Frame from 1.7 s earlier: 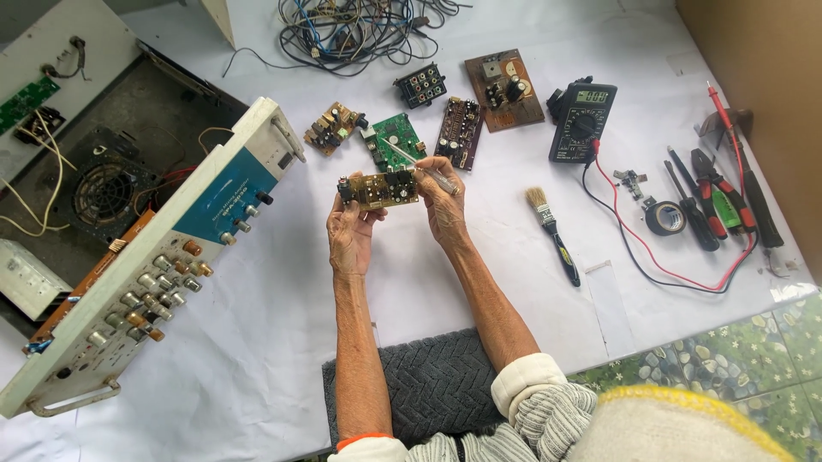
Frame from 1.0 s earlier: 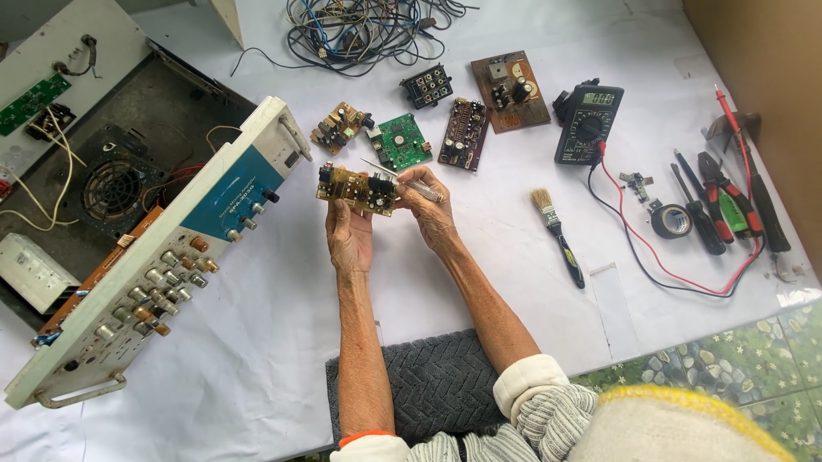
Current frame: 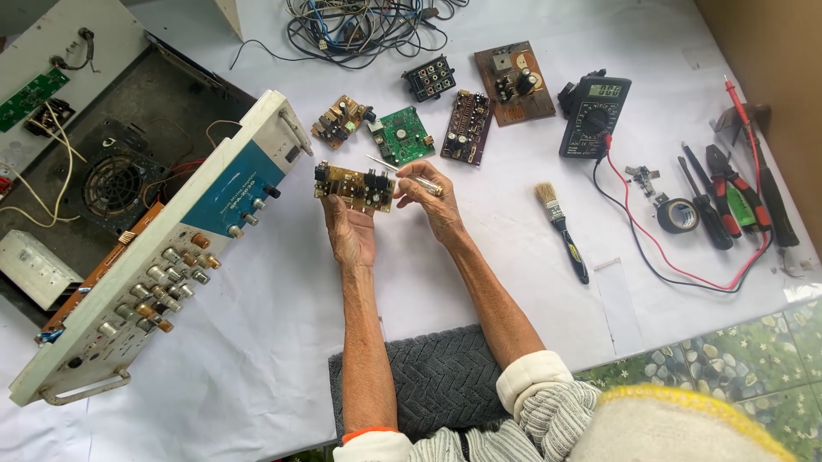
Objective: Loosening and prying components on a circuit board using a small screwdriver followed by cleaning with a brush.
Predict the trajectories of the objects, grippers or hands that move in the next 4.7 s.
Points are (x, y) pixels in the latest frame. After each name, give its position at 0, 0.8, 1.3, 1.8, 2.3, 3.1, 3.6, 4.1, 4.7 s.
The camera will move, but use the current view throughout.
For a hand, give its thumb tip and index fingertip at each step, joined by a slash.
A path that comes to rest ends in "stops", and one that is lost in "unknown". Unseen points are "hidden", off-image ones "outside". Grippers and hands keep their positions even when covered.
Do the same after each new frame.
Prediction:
long tan circuit board with black jacks: (355, 187) (388, 188) (393, 189) (381, 180) stops
small screwdriver with clear handle: (405, 176) (431, 160) (435, 159) (438, 152) (421, 180) (414, 182) stops
left hand: (334, 191)/(332, 182) (344, 194)/(365, 164) (349, 191)/(379, 173) (350, 191)/(363, 171) (353, 191)/(358, 170) (356, 192)/(357, 171) (357, 191)/(358, 171) (351, 189)/(351, 170) (372, 194)/(356, 170)
right hand: (397, 180)/(398, 170) (423, 168)/(431, 158) (426, 164)/(434, 156) (456, 151)/(443, 151) (437, 163)/(420, 178) (417, 171)/(409, 184) stops

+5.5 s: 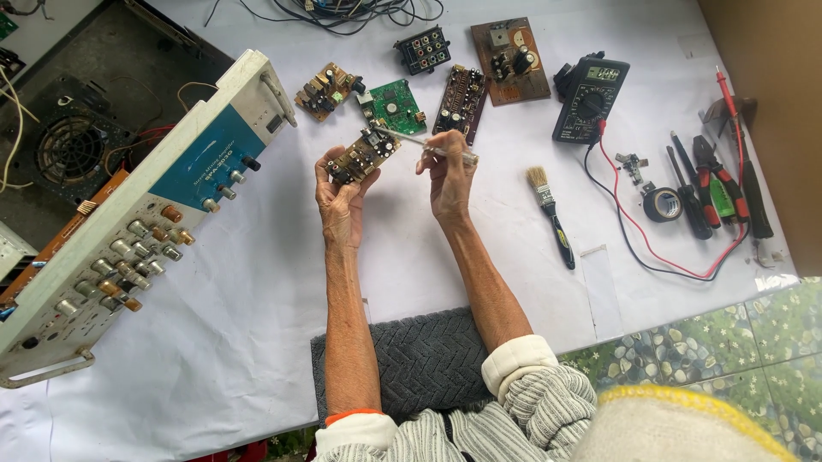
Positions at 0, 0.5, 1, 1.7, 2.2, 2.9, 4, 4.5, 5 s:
long tan circuit board with black jacks: (361, 157) (372, 156) (382, 159) (382, 163) (385, 158) (381, 159) (370, 157) stops
small screwdriver with clear handle: (425, 144) (420, 138) (416, 138) (414, 137) (421, 136) (416, 136) (436, 130) (415, 156) (411, 158)
left hand: (361, 183)/(339, 151) (365, 185)/(344, 148) (371, 189)/(356, 151) (373, 186)/(358, 150) (368, 186)/(354, 143) (367, 175)/(358, 146) (332, 164)/(344, 143) (334, 162)/(341, 144) (341, 162)/(344, 143)
right hand: (453, 132)/(430, 142) (422, 136)/(416, 133) (422, 139)/(420, 134) (419, 139)/(419, 133) (423, 141)/(423, 135) (420, 141)/(421, 134) (444, 129)/(438, 122) (434, 137)/(415, 151) (425, 141)/(410, 153)

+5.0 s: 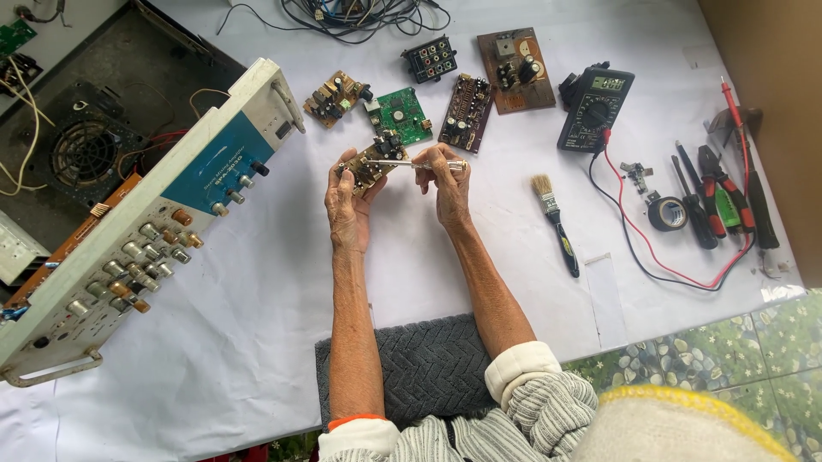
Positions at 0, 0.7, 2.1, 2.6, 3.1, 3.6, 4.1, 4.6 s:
right hand: (430, 148)/(415, 160) (428, 148)/(412, 160) (414, 153)/(403, 169) stops

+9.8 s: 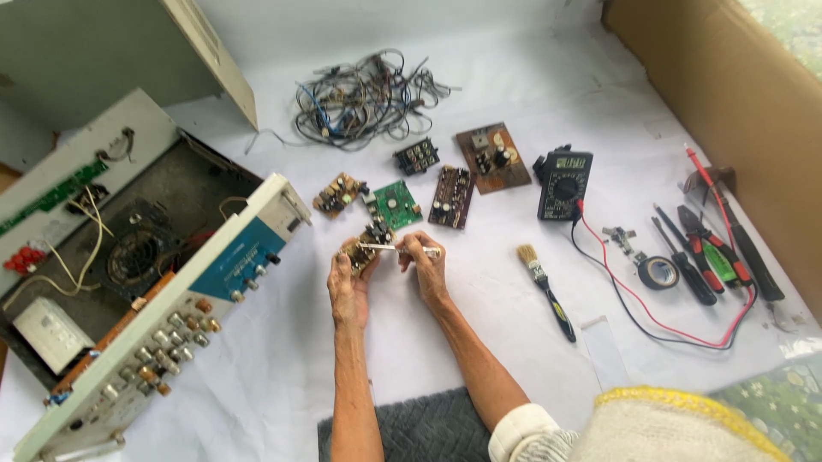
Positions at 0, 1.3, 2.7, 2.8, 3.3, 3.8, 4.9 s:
long tan circuit board with black jacks: (367, 248) (354, 246) (353, 243) (353, 243) (353, 240) (355, 240) (350, 245)
small screwdriver with clear handle: (399, 249) (394, 250) (383, 259) (384, 258) (384, 258) (385, 258) (404, 246)
right hand: (404, 236)/(398, 247) (405, 235)/(395, 246) (380, 252)/(382, 258) (382, 249)/(382, 256) (382, 250)/(383, 258) (384, 249)/(384, 258) (423, 231)/(406, 240)

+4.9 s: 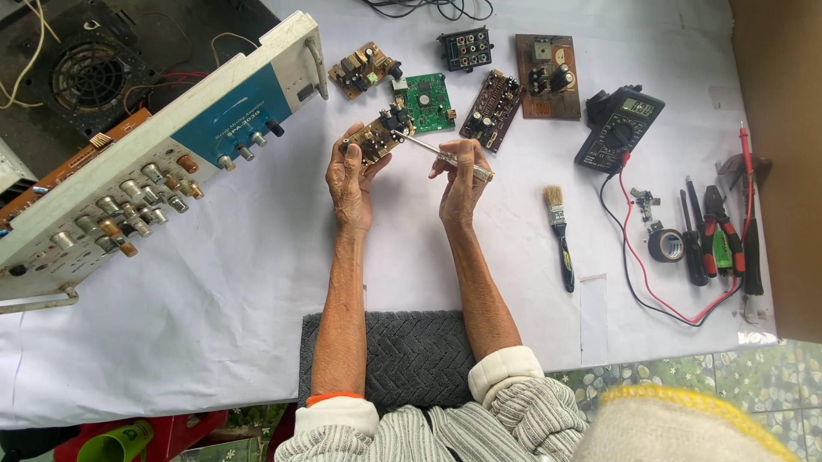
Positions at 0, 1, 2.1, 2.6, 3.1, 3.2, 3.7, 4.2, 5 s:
left hand: (353, 144)/(358, 125) (362, 145)/(368, 127) (369, 145)/(369, 126) (373, 145)/(366, 126) (381, 149)/(372, 128) (383, 150)/(374, 128) (384, 151)/(374, 127) (362, 145)/(363, 125) (359, 145)/(364, 127)
right hand: (469, 141)/(443, 147) (447, 142)/(431, 151) (437, 141)/(425, 146) (434, 142)/(422, 146) (440, 141)/(426, 147) (444, 142)/(427, 148) (447, 143)/(423, 151) (480, 142)/(446, 143) (474, 141)/(442, 146)

